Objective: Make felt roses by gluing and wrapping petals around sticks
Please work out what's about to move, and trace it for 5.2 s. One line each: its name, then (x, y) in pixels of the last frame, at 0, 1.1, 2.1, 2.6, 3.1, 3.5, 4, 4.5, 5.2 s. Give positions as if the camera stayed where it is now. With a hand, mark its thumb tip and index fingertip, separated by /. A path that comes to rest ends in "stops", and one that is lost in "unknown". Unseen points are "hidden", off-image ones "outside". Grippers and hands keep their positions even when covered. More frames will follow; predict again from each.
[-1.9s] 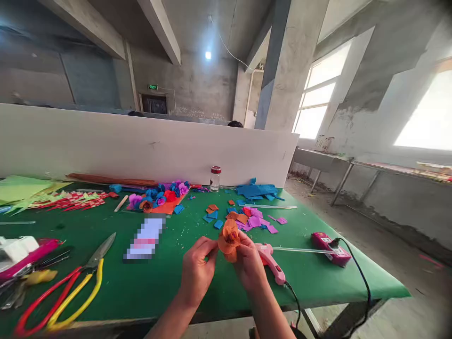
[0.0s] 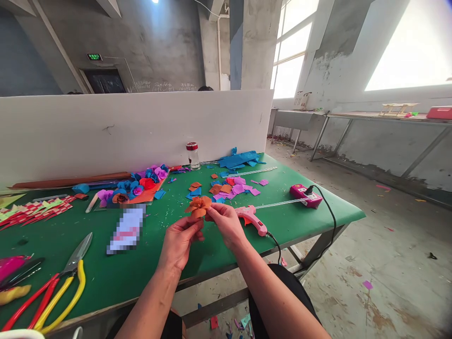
orange felt rose on a stick: (199, 207) (197, 209) (202, 239) (215, 214) (203, 213) (201, 216) (204, 220) (207, 228) (201, 220)
left hand: (205, 223)/(201, 219) (206, 219)/(202, 215) (186, 223)/(189, 234) (192, 225)/(194, 230) (198, 225)/(197, 228) (198, 223)/(201, 224) (200, 228)/(201, 234) (186, 231)/(192, 233) (198, 231)/(204, 225)
right hand: (205, 207)/(201, 210) (198, 217)/(200, 210) (207, 246)/(203, 236) (214, 228)/(217, 230) (207, 225)/(213, 232) (205, 227)/(207, 227) (206, 230)/(208, 230) (212, 226)/(209, 226) (204, 225)/(208, 221)

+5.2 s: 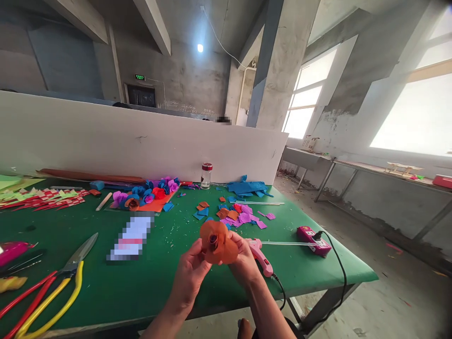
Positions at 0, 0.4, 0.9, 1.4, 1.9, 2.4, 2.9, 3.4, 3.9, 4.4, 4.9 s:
orange felt rose on a stick: (217, 243) (207, 229) (201, 227) (204, 227) (195, 226) (204, 236) (199, 237) (192, 236) stops
pink hot glue gun: (257, 251) (257, 251) (257, 251) (257, 251) (257, 251) (257, 251) (257, 239) (244, 225) (230, 233) (225, 232) (224, 231)
left hand: (215, 254)/(219, 248) (213, 242)/(212, 240) (210, 238)/(207, 237) (211, 236)/(207, 236) (204, 233)/(200, 232) (210, 248)/(205, 243) (204, 247)/(201, 244) (198, 244)/(194, 243) (193, 243)/(189, 238) stops
right hand: (220, 249)/(222, 246) (214, 241)/(217, 235) (211, 241)/(215, 238) (212, 240)/(218, 239) (222, 231)/(224, 232) (271, 237)/(274, 244) (258, 245)/(271, 261) (248, 235)/(240, 233) (227, 253)/(228, 235) (224, 254)/(224, 232) (224, 254)/(224, 232)

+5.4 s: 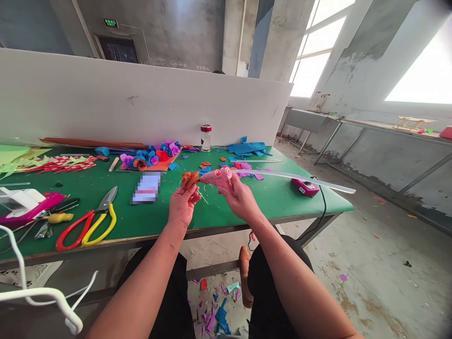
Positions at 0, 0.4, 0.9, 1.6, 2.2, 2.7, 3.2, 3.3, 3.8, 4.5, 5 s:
pink hot glue gun: (221, 177) (221, 177) (221, 177) (221, 177) (221, 177) (221, 177) (222, 176) (221, 177) (230, 175) (216, 184) (216, 182)
right hand: (221, 189)/(221, 175) (221, 189)/(220, 176) (221, 189)/(221, 177) (222, 189)/(221, 178) (221, 189)/(221, 180) (222, 188)/(222, 177) (223, 188)/(223, 173) (222, 189)/(221, 174) (229, 184)/(229, 173) (217, 195)/(215, 183) (217, 195)/(215, 184)

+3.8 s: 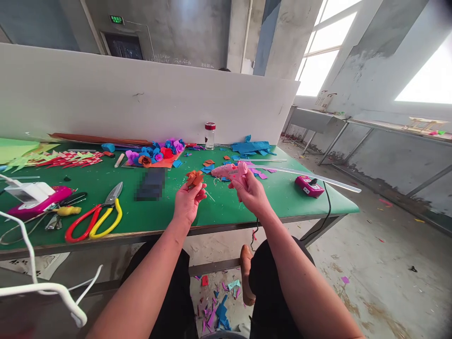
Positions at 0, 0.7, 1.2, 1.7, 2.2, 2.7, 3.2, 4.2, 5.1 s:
pink hot glue gun: (234, 172) (220, 181) (220, 180) (220, 180) (220, 180) (220, 180) (220, 179) (222, 180) hidden
right hand: (233, 181)/(233, 171) (221, 193)/(219, 181) (221, 192)/(220, 181) (221, 192)/(219, 183) (221, 191)/(220, 182) (221, 191)/(221, 185) (222, 191)/(221, 183) (223, 191)/(221, 180) unknown

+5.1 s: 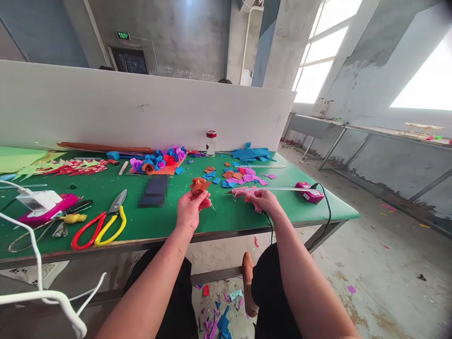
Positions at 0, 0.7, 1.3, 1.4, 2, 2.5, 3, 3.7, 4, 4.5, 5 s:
orange felt rose on a stick: (200, 186) (211, 166) (217, 169) (216, 170) (216, 169) (224, 167) (218, 169) (220, 169) (218, 169) (215, 173) (216, 173)
left hand: (209, 192)/(206, 191) (219, 173)/(215, 174) (224, 176)/(220, 176) (224, 176)/(220, 175) (224, 176)/(220, 177) (221, 174)/(214, 173) (211, 176)/(208, 172) (211, 179)/(209, 176) (211, 178)/(199, 164) stops

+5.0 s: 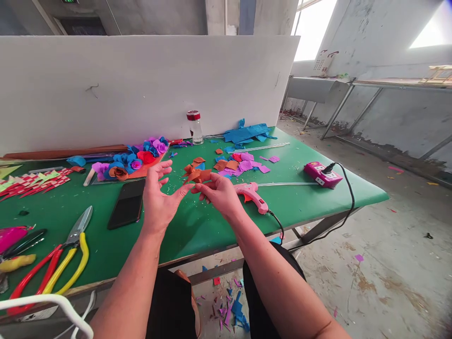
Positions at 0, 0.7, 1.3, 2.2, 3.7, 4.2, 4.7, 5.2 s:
orange felt rose on a stick: (196, 174) (183, 169) (176, 174) (175, 173) (181, 175) (187, 182) (193, 184) (190, 186)
left hand: (192, 182)/(172, 165) (198, 181)/(196, 178) (193, 180)/(188, 180) (189, 179)/(184, 181) (188, 188)/(193, 188) (192, 195)/(197, 195) (196, 198)/(200, 201) (197, 197)/(199, 202)
right hand: (195, 183)/(198, 182) (197, 179)/(199, 184) (204, 179)/(191, 176) (199, 184)/(185, 173) (202, 186)/(196, 177) (200, 185)/(193, 189) (199, 190)/(198, 190) (197, 189)/(197, 191)

